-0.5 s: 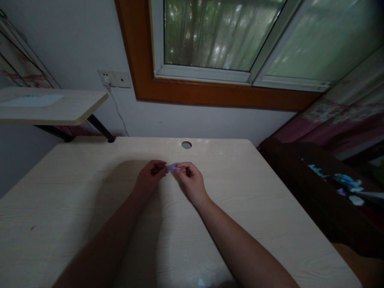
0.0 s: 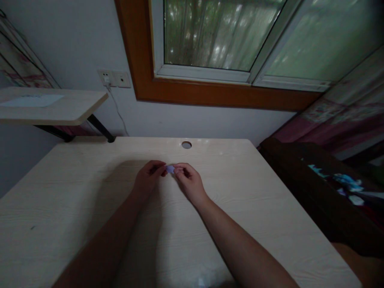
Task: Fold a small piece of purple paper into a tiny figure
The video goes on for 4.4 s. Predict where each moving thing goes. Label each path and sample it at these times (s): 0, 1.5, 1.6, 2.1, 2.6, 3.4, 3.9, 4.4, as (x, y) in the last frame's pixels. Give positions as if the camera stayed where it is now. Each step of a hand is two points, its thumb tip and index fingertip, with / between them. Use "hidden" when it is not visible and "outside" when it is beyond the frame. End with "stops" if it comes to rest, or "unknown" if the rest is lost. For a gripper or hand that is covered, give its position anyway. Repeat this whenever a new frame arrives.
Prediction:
left hand: (165, 167)/(164, 165) (169, 172)/(168, 167) (170, 173)/(169, 169) (170, 172)/(171, 174) (171, 176)/(170, 166) (168, 173)/(167, 169) (164, 170)/(162, 164) (167, 171)/(167, 165)
right hand: (176, 171)/(174, 167) (174, 172)/(175, 164) (175, 172)/(176, 164) (177, 170)/(180, 163) (176, 172)/(180, 164) (176, 170)/(177, 166) (169, 177)/(169, 174) (173, 174)/(172, 171)

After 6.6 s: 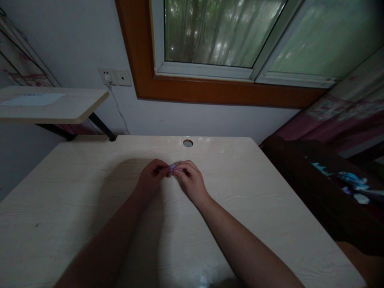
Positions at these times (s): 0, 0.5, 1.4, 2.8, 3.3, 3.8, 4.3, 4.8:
right hand: (175, 171)/(174, 171) (175, 171)/(174, 171) (175, 171)/(176, 170) (176, 170)/(178, 165) stops

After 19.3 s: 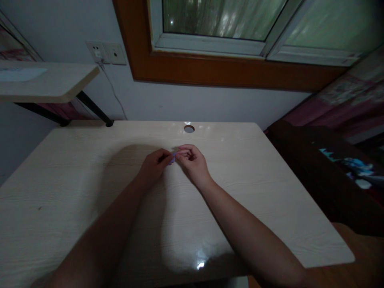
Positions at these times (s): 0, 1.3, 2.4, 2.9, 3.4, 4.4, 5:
small folded purple paper: (173, 158) (174, 160) (174, 159) (174, 158) (174, 157) (174, 152) (177, 150)
left hand: (173, 157)/(172, 160) (174, 158)/(172, 161) (175, 159)/(173, 160) (174, 159)/(171, 151) (175, 159)/(170, 147) (172, 157)/(167, 146) (169, 154)/(164, 144)
right hand: (176, 156)/(180, 148) (176, 156)/(179, 147) (176, 156)/(181, 148) (178, 154)/(184, 147) (176, 156)/(182, 147) (176, 156)/(178, 152) (183, 150)/(182, 150)

